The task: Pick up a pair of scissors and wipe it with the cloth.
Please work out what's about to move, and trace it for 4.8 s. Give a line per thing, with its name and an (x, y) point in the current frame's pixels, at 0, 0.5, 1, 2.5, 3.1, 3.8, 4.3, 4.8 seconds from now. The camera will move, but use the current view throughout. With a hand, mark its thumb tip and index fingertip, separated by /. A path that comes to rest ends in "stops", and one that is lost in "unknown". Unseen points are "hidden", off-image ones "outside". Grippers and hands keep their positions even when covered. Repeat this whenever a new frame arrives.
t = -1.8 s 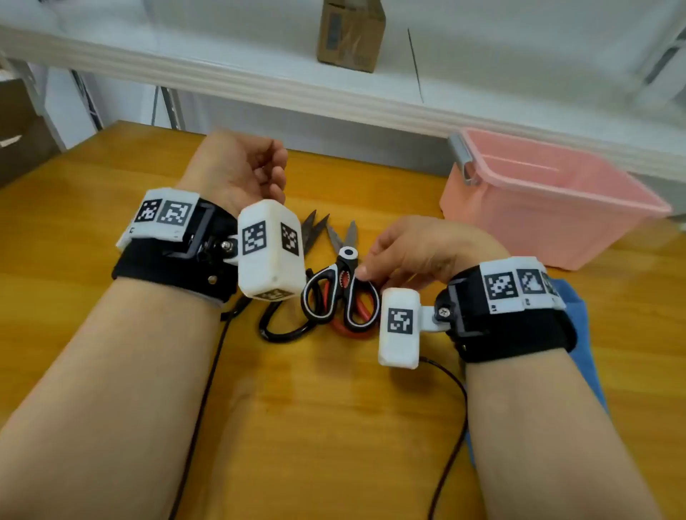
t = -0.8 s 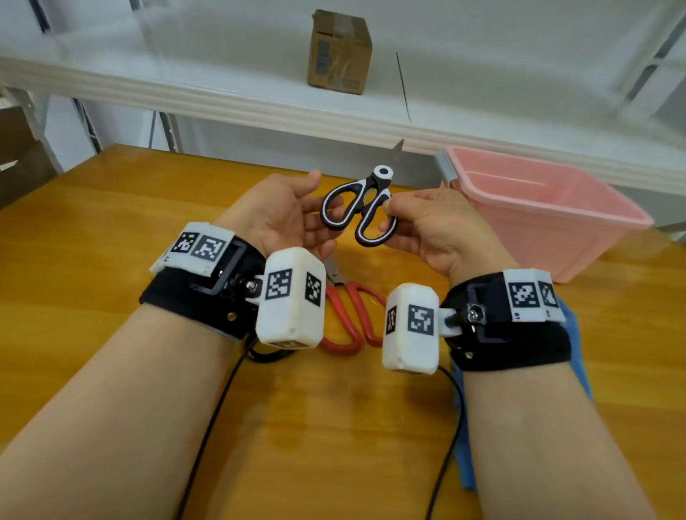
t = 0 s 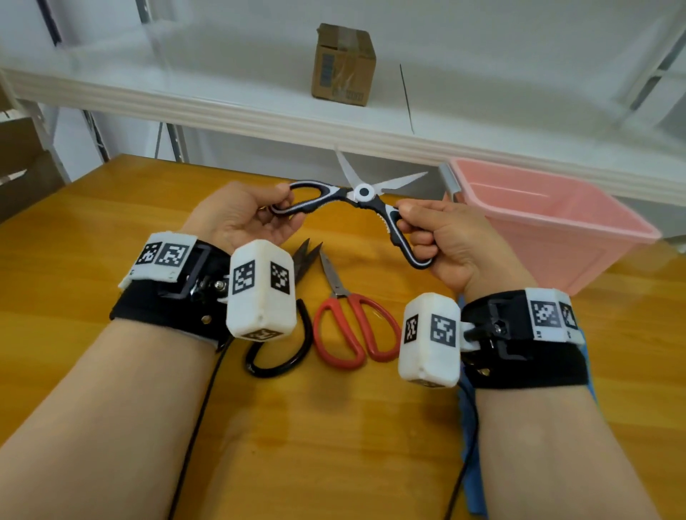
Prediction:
black and white scissors: (363, 196) (326, 196) (320, 207) (289, 193) (294, 194) (316, 200) (337, 210) (340, 212)
blue cloth: (472, 429) (472, 429) (472, 429) (401, 340) (401, 344) (398, 298) (397, 302) (393, 307)
left hand: (291, 189)/(292, 190) (344, 205)/(344, 203) (342, 224)/(339, 219) (310, 206)/(310, 207) (316, 209)/(314, 209) (330, 223)/(339, 206) (338, 231)/(358, 214) (343, 235)/(363, 218)
right hand: (401, 211)/(395, 209) (363, 212)/(360, 211) (397, 227)/(395, 230) (369, 271)/(359, 254) (399, 288)/(395, 286) (410, 200)/(410, 196) (381, 204)/(381, 206) (367, 213)/(361, 211)

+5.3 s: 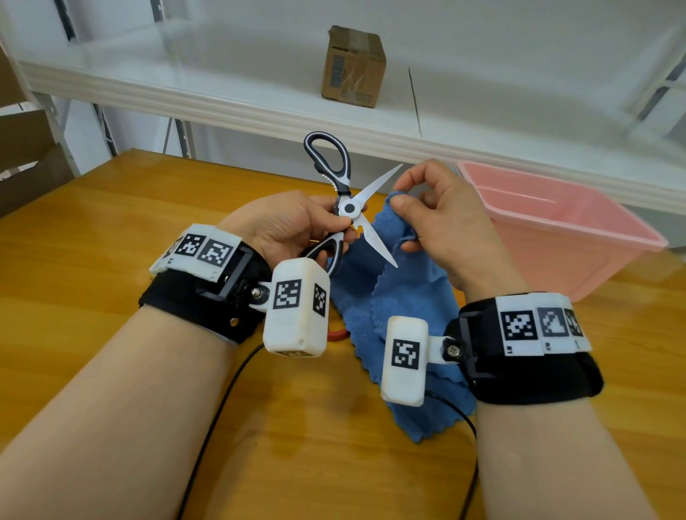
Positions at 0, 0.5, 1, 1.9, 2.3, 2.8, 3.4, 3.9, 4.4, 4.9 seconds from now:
left hand: (349, 227)/(366, 214) (347, 227)/(366, 211) (354, 219)/(365, 215) (352, 216)/(365, 212) (348, 220)/(364, 216) (348, 216)/(365, 214) (342, 209)/(359, 205) (345, 215)/(362, 209) stops
right hand: (396, 195)/(394, 191) (376, 209)/(376, 206) (359, 217)/(362, 217) (360, 220)/(367, 215) (361, 228)/(367, 225) (357, 218)/(367, 219) (358, 228)/(373, 217) (351, 214)/(354, 229) (350, 238)/(365, 237) (345, 212)/(355, 232)

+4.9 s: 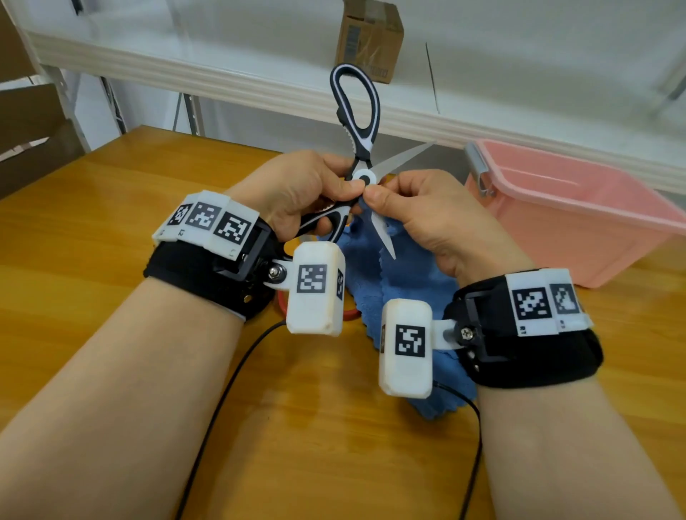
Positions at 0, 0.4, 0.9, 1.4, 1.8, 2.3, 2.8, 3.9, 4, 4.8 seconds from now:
black and white scissors: (362, 177) (364, 181) (349, 167) (355, 170) (351, 174) (346, 165) (315, 159) (359, 167) (364, 168) (363, 172)
blue cloth: (407, 285) (406, 280) (405, 281) (407, 283) (405, 289) (407, 283) (412, 262) (411, 280) stops
left hand: (357, 192)/(375, 187) (361, 193)/(373, 191) (350, 180)/(366, 173) (355, 182)/(371, 182) (348, 186)/(361, 185) (348, 176)/(358, 178) (329, 163)/(329, 161) (371, 174)/(373, 176) (374, 176)/(371, 176) (373, 182)/(369, 178)
right hand: (360, 188)/(369, 210) (364, 211)/(376, 209) (371, 191)/(379, 186) (374, 182)/(377, 177) (362, 192)/(362, 195) (377, 183)/(378, 181) (429, 136)/(436, 130) (388, 163)/(387, 157) (384, 169)/(380, 163) (406, 173)/(396, 179)

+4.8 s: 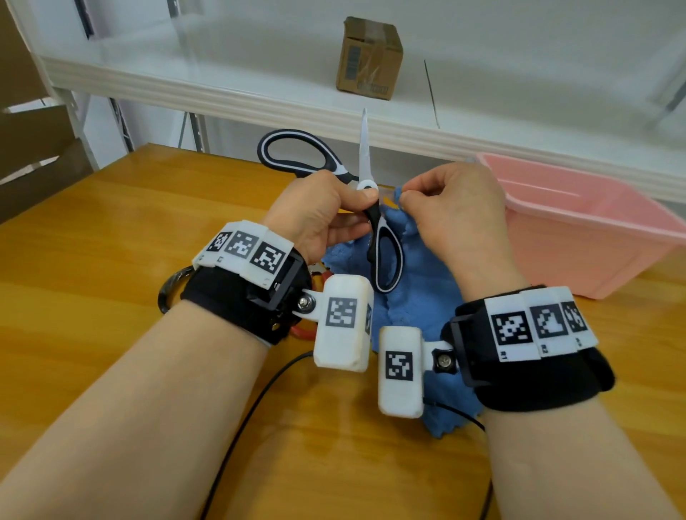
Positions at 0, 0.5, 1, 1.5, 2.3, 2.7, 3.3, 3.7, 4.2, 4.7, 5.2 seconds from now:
black and white scissors: (366, 188) (362, 188) (358, 186) (339, 180) (338, 178) (346, 174) (363, 185) (363, 187) (359, 185) (360, 185) (338, 175)
blue cloth: (416, 298) (415, 298) (411, 299) (419, 284) (420, 285) (420, 284) (414, 296) (412, 297) (405, 300) (413, 299) (419, 291)
left hand: (375, 198)/(371, 194) (372, 200)/(369, 197) (367, 196)/(366, 193) (350, 185)/(349, 181) (349, 179)/(344, 178) (363, 179)/(363, 178) (379, 196)/(378, 191) (378, 197)/(375, 192) (374, 192)/(372, 188) (374, 194)/(372, 190) (351, 182)/(359, 184)
right hand: (408, 188)/(398, 194) (410, 192)/(400, 199) (396, 189)/(390, 196) (422, 173)/(424, 169) (412, 170)/(404, 163) (417, 163)/(417, 140) (415, 185)/(422, 182) (413, 186)/(420, 184) (403, 191)/(406, 186) (421, 192)/(422, 187) (415, 180)/(425, 174)

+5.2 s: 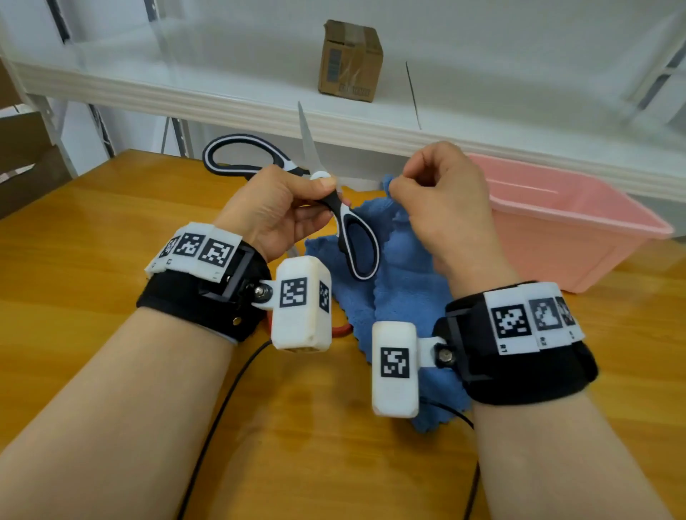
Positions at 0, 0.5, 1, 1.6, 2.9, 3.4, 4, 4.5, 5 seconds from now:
black and white scissors: (319, 179) (301, 171) (302, 167) (346, 179) (340, 182) (335, 185) (305, 171) (332, 172) (347, 182)
blue cloth: (403, 292) (401, 277) (401, 284) (395, 289) (399, 295) (401, 295) (410, 283) (399, 288) (397, 290)
left hand: (333, 186)/(340, 187) (316, 174)/(316, 174) (316, 168)/(316, 168) (357, 186)/(357, 180) (351, 190)/(354, 189) (348, 191)/(350, 191) (318, 173)/(318, 174) (344, 181)/(347, 178) (354, 197)/(356, 185)
right hand: (396, 182)/(405, 176) (406, 182)/(408, 165) (394, 175)/(382, 169) (376, 182)/(384, 166) (400, 191)/(402, 181) (413, 192)/(414, 183) (421, 181)/(402, 164) (370, 164)/(373, 165) (368, 186)/(365, 166)

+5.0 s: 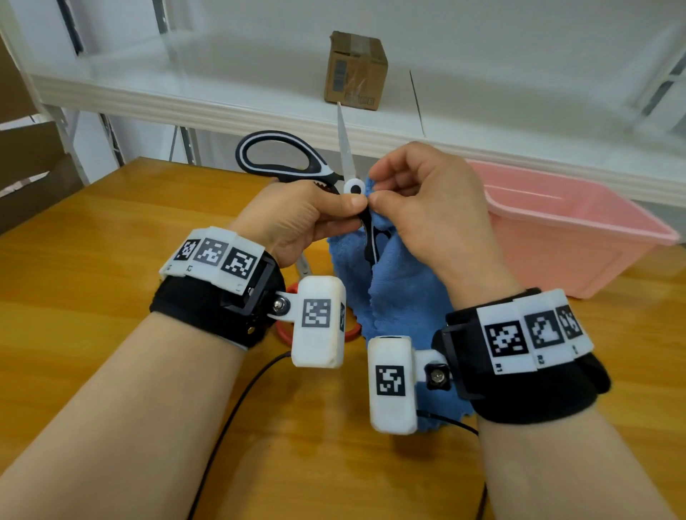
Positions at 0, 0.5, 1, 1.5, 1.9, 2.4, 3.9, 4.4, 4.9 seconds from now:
black and white scissors: (354, 189) (357, 194) (355, 192) (348, 189) (321, 176) (317, 173) (355, 191) (353, 189) (335, 185)
blue cloth: (403, 295) (401, 299) (400, 298) (401, 300) (426, 282) (425, 284) (401, 300) (399, 300) (419, 298)
left hand: (361, 203)/(362, 192) (362, 208)/(362, 197) (363, 203)/(363, 198) (354, 199)/(356, 195) (331, 183)/(335, 181) (325, 180)/(333, 179) (361, 202)/(364, 195) (361, 202)/(364, 193) (343, 195)/(347, 192)
right hand: (374, 192)/(372, 173) (401, 186)/(398, 175) (382, 192)/(381, 181) (414, 199)/(411, 190) (444, 174)/(450, 155) (432, 168)/(436, 156) (398, 188)/(395, 179) (396, 189)/(391, 180) (425, 197)/(427, 189)

